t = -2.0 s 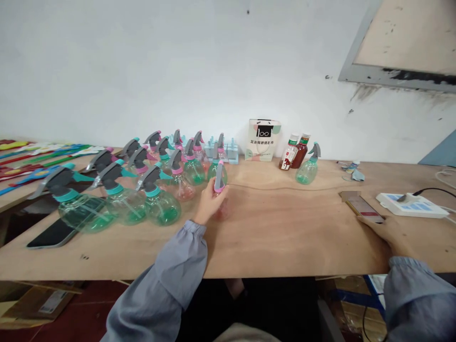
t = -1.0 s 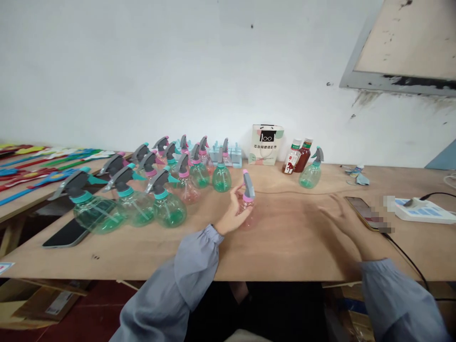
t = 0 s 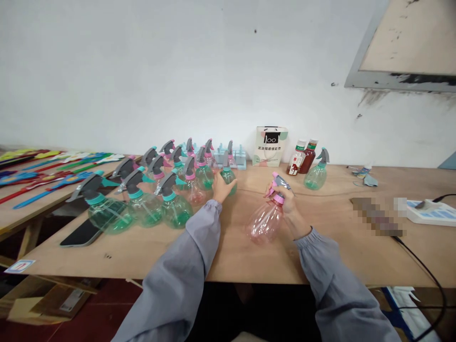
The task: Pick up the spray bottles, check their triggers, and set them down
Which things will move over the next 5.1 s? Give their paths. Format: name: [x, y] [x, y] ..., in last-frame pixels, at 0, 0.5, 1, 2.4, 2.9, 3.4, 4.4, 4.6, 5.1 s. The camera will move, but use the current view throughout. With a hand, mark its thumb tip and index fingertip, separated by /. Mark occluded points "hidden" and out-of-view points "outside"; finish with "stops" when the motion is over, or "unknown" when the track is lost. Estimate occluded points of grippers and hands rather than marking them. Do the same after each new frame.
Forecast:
pink spray bottle: [269, 215] [267, 216] [266, 215] [338, 202] [335, 193] [332, 186] stops
green spray bottle: [228, 181] [231, 194] [232, 195] [233, 197] [233, 197] [233, 197] [269, 213] stops
pink spray bottle: [231, 159] [231, 159] [231, 159] [231, 159] [231, 159] [231, 159] [230, 161] [229, 161] [231, 182]
left hand: [237, 181]/[223, 171] [239, 203]/[227, 187] [239, 202]/[228, 186] [240, 203]/[230, 187] [240, 203]/[230, 187] [240, 204]/[230, 187] [237, 167]/[223, 154] [238, 163]/[228, 151] [239, 188]/[231, 178]
right hand: [270, 185]/[271, 189] [272, 185]/[268, 188] [276, 179]/[271, 188] [336, 177]/[340, 175] unknown

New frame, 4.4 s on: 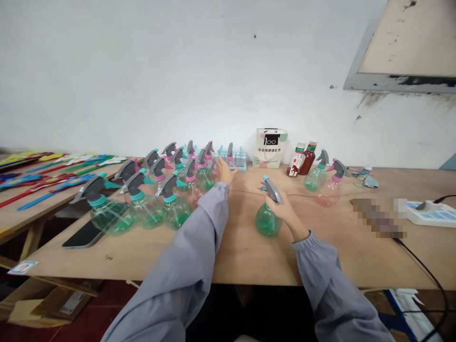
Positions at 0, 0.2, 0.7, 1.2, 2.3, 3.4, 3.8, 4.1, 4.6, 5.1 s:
green spray bottle: [269, 215] [269, 214] [270, 213] [258, 206] [260, 220] [328, 209] [349, 211] [349, 208] stops
pink spray bottle: [230, 163] [230, 164] [231, 184] [232, 195] [231, 195] [231, 196] [231, 197] [231, 196] [231, 196] [241, 204]
left hand: [237, 169]/[224, 156] [238, 165]/[228, 153] [239, 190]/[231, 180] [239, 210]/[232, 192] [240, 210]/[231, 195] [240, 211]/[230, 196] [239, 210]/[229, 195] [239, 210]/[230, 192] [239, 210]/[230, 192] [243, 216]/[243, 194]
right hand: [262, 195]/[258, 187] [261, 195]/[258, 187] [262, 192]/[260, 184] [260, 181]/[258, 179] [264, 195]/[260, 190] [326, 183]/[328, 185] [355, 188]/[357, 188] [357, 190]/[365, 189] [360, 197]/[382, 197] [250, 207]/[258, 189]

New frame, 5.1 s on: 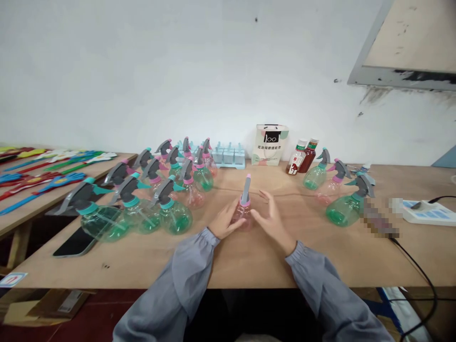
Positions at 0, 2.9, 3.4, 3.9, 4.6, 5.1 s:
pink spray bottle: [244, 211] [258, 233] [259, 226] [259, 220] [266, 216] [293, 200]
green spray bottle: [174, 214] hidden [212, 221] [231, 202] stops
right hand: [252, 210]/[260, 192] [257, 201]/[253, 198] unknown

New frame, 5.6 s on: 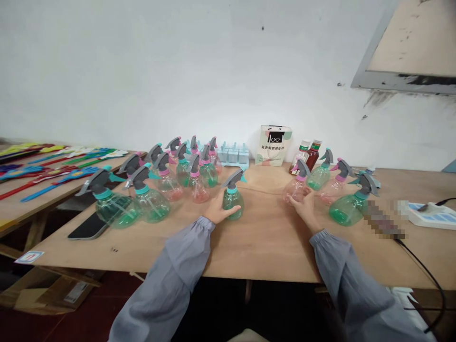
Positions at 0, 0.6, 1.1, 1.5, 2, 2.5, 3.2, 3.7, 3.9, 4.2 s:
pink spray bottle: [298, 185] [300, 176] stops
green spray bottle: [232, 200] [233, 200] [249, 205] [253, 210] [264, 212] [263, 213] [261, 218] [259, 216] stops
pink spray bottle: [199, 185] [199, 185] [199, 185] [199, 185] [200, 186] [223, 192] stops
left hand: [239, 206]/[231, 187] [239, 207]/[231, 188] [251, 212]/[245, 194] [256, 220]/[245, 196] [209, 187]/[193, 176] [230, 198]/[220, 183] stops

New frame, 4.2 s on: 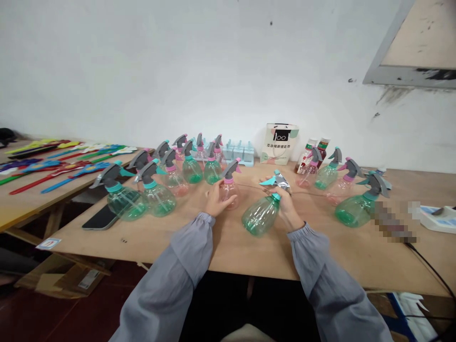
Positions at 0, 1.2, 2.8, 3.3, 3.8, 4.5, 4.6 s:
green spray bottle: [263, 212] [300, 196] hidden [320, 187] stops
pink spray bottle: [229, 191] [229, 191] [228, 191] [229, 191] [250, 201] [265, 207] [266, 207]
left hand: [234, 196]/[225, 180] [234, 196]/[225, 180] [235, 197]/[225, 180] [235, 197]/[225, 181] [251, 209]/[246, 191] [222, 168]/[207, 156] [221, 170]/[208, 160]
right hand: [269, 188]/[267, 182] [305, 173]/[305, 180] unknown

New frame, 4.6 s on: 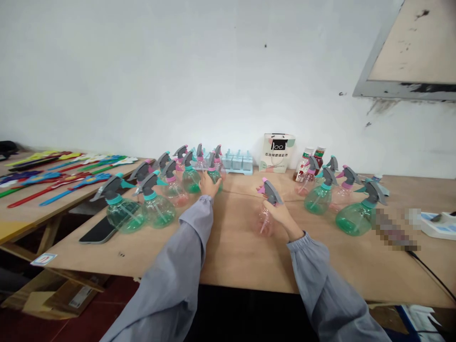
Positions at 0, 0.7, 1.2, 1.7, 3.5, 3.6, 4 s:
pink spray bottle: [266, 216] [263, 216] [265, 217] [265, 215] [337, 224] stops
green spray bottle with pink nozzle: [213, 177] [228, 203] stops
left hand: [222, 178]/[208, 169] [235, 206]/[225, 192] stops
right hand: [260, 197]/[260, 184] [266, 194]/[265, 190] [272, 196]/[272, 192] [274, 195]/[274, 191] [338, 202]/[352, 201] [333, 212]/[357, 206] [332, 218]/[349, 214]

